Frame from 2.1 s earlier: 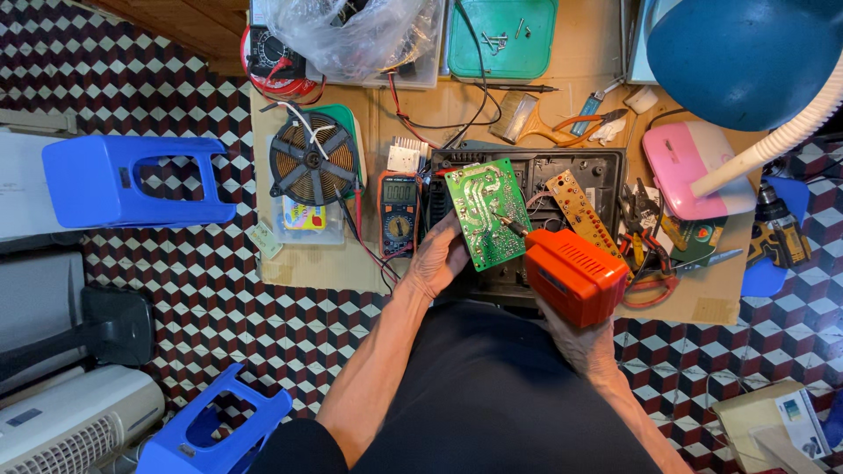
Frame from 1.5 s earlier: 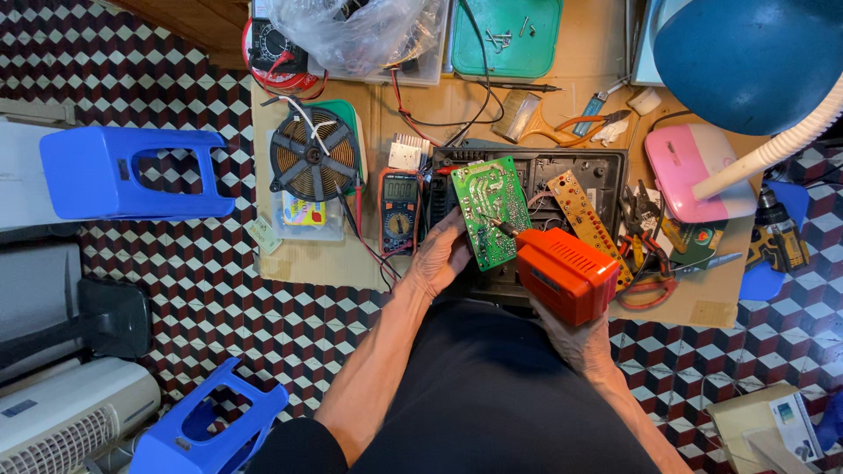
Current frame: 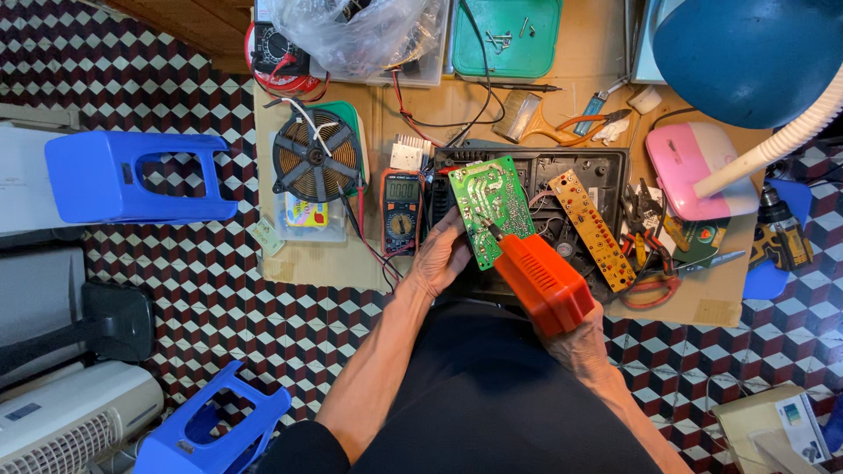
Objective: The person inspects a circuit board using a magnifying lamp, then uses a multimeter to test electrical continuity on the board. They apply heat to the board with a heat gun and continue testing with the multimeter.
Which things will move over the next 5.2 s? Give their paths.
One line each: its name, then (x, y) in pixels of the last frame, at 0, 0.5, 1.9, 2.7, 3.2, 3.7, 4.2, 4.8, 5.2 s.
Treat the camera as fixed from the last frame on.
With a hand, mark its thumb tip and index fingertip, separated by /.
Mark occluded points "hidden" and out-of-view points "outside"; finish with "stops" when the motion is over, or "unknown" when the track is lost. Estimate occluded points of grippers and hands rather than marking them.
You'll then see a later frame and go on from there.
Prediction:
orange soldering gun: (543, 282) (571, 262) (577, 262) (579, 258) (580, 254) (578, 252) (577, 252) (597, 250) (587, 266)
left hand: (467, 218)/(475, 199) (464, 219)/(474, 202) (472, 211)/(484, 199) (473, 212)/(486, 201) (474, 211)/(486, 198) (473, 210)/(488, 198) (472, 208)/(488, 198) (475, 204)/(490, 190) (472, 210)/(483, 197)
right hand: (532, 300)/(530, 280) (528, 278)/(533, 271) (533, 283)/(534, 276) (538, 279)/(538, 274) (542, 274)/(533, 273) (543, 271)/(533, 271) (540, 270)/(530, 270) (554, 270)/(544, 270) (536, 286)/(540, 275)

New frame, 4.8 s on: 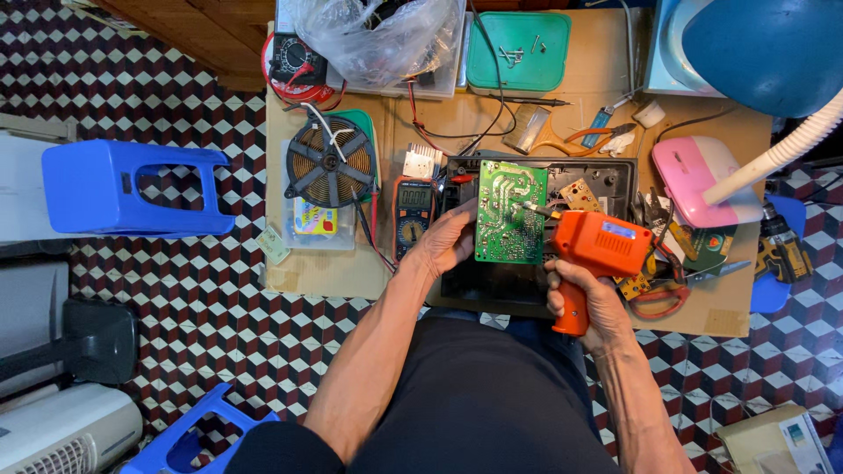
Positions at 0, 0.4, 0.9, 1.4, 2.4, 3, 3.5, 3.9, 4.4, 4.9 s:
green circuit board: (511, 212) (506, 215) (500, 210) (498, 206) (500, 205) (490, 218) (501, 238) stops
orange soldering gun: (599, 248) (592, 261) (582, 274) (583, 284) (568, 319) (554, 318) (580, 321) (613, 338) (598, 337) (591, 334)
left hand: (480, 207)/(493, 195) (478, 212)/(487, 201) (475, 219)/(482, 198) (477, 224)/(479, 192) (486, 229)/(477, 196) (462, 231)/(474, 216) (485, 252)/(495, 234) (485, 260)/(493, 240) stops
right hand: (559, 267)/(549, 269) (544, 281)/(546, 272) (534, 292)/(538, 282) (535, 303)/(540, 281) (539, 321)/(533, 296) (535, 330)/(522, 303) (555, 331)/(545, 304) (564, 349)/(592, 313) (562, 347)/(562, 321) (552, 347)/(554, 320)

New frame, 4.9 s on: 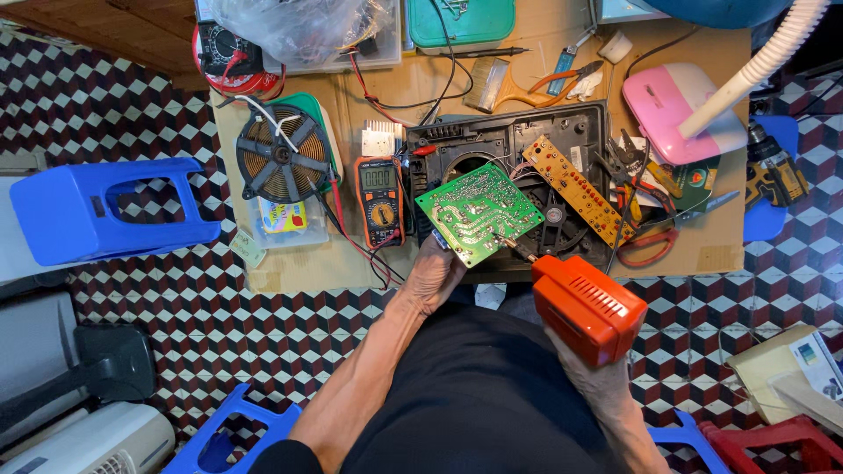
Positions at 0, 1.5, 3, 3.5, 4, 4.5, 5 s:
green circuit board: (479, 213) (491, 217) (497, 212) (502, 207) (495, 212) (501, 210) (502, 215)
orange soldering gun: (587, 308) (599, 281) (641, 273) (637, 270) (668, 270) (655, 262) (647, 280)
left hand: (468, 245)/(471, 221) (481, 245)/(485, 228) (502, 240)/(497, 208) (509, 234)/(503, 208) (494, 237)/(492, 221) (497, 244)/(492, 225) (494, 255)/(493, 227)
right hand: (549, 324)/(546, 299) (547, 296)/(549, 288) (589, 296)/(589, 296) (591, 299)/(618, 249) (615, 294)/(612, 292) (603, 292)/(599, 280) (606, 299)/(608, 271)

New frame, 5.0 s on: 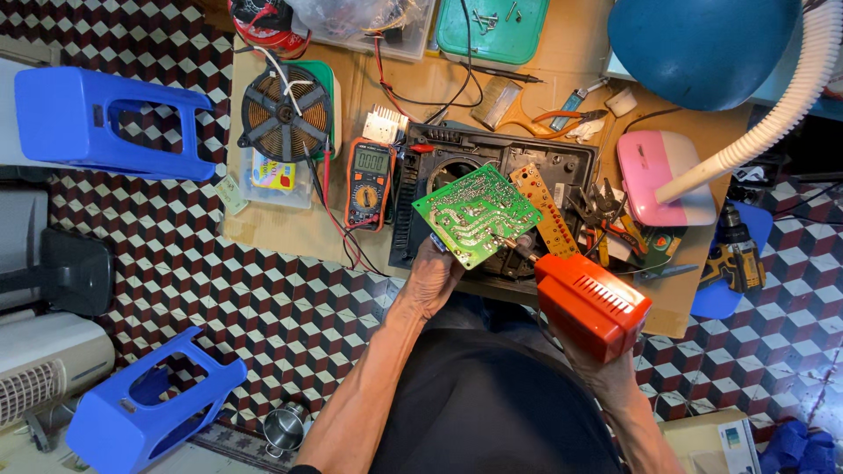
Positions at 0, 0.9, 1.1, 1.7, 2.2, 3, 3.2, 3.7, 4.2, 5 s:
green circuit board: (477, 215) (468, 213) (467, 211) (449, 195) (448, 183) (437, 178) stops
orange soldering gun: (590, 305) (572, 306) (569, 304) (536, 280) (630, 293) (650, 312) (643, 315) (739, 382) (710, 370) (654, 325)
left hand: (462, 252)/(468, 226) (460, 238)/(466, 225) (455, 240)/(460, 224) (420, 211)/(432, 200) (394, 206)/(412, 203) (411, 110)/(415, 98) (449, 99)/(460, 119) (426, 186)/(444, 198) (545, 333)/(551, 302) (532, 282)/(539, 272)
right hand: (551, 316)/(557, 288) (535, 309)/(534, 286) (532, 306)/(529, 283) (519, 308)/(505, 280) (569, 306)/(571, 293) (586, 303)/(581, 300) (585, 307)/(582, 300) (695, 358)/(674, 347) (687, 341)/(663, 331) (614, 299)/(601, 319)

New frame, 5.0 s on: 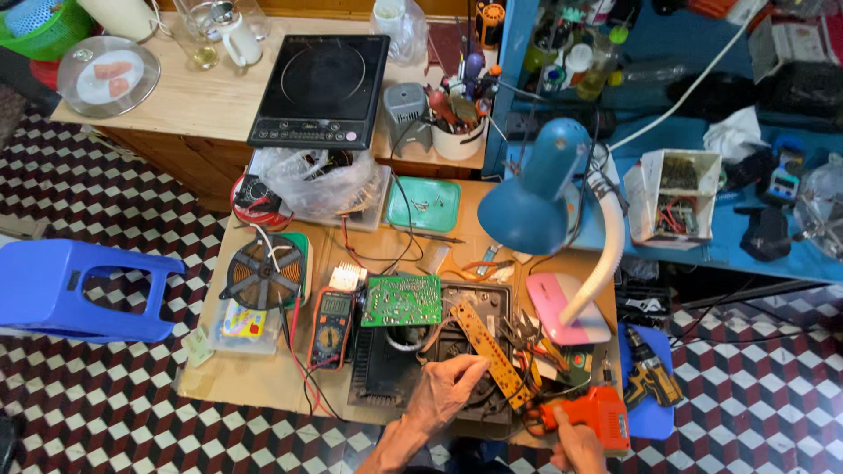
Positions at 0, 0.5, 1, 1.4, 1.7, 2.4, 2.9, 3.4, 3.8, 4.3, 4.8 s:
green circuit board: (402, 300) (402, 300) (402, 300) (402, 300) (402, 300) (402, 300) (402, 300) (402, 300) (401, 303) (408, 295) (459, 290)
left hand: (478, 365)/(483, 358) (397, 67)/(401, 51) (431, 110)/(439, 102) (398, 151)/(405, 148) (395, 219)/(389, 195) (314, 225)/(324, 221) (271, 282)/(292, 283) (370, 347)/(379, 349) (380, 343)/(388, 340) (403, 324)/(402, 306) (457, 315)/(445, 282)
right hand: (560, 400)/(554, 423) (463, 333)/(466, 329) (408, 204)/(424, 194) (443, 257)/(458, 253) (455, 255)/(472, 250) (453, 295)/(466, 290) (445, 309)/(458, 304) (453, 341)/(464, 334) (439, 309)/(439, 308) (451, 308)/(450, 308) (492, 325)/(489, 326)

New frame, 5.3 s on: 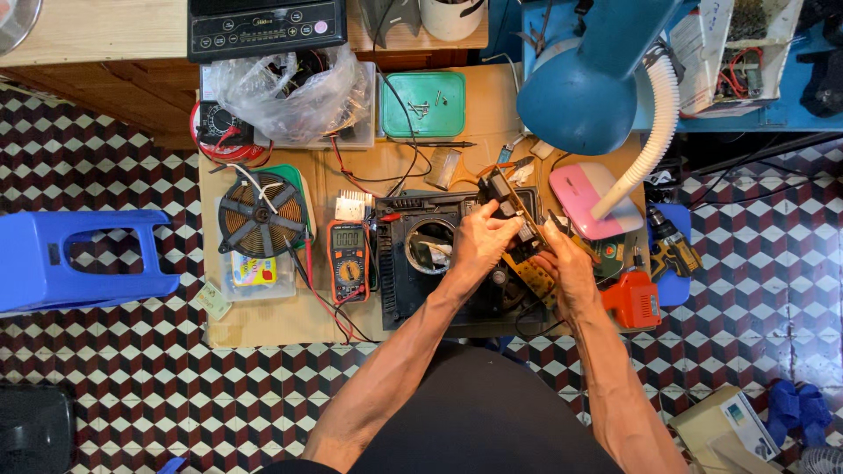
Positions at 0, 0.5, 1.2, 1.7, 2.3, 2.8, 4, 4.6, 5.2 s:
green circuit board: (514, 211) (515, 215) (454, 218) (436, 220) (427, 214) (410, 233) (460, 249) (472, 252) (443, 244)
left hand: (519, 220)/(493, 198) (519, 228)/(500, 201) (440, 226)/(444, 213) (416, 222)/(423, 209) (404, 213)/(408, 199) (395, 238)/(393, 223) (456, 262)/(446, 250) (465, 261)/(452, 247) (439, 252)/(436, 241)
right hand: (551, 228)/(535, 231) (524, 253)/(517, 251) (468, 273)/(473, 263) (435, 272)/(450, 260) (592, 300)/(590, 298) (578, 273)/(576, 271) (537, 275)/(537, 256) (510, 285)/(508, 265) (452, 276)/(467, 250)

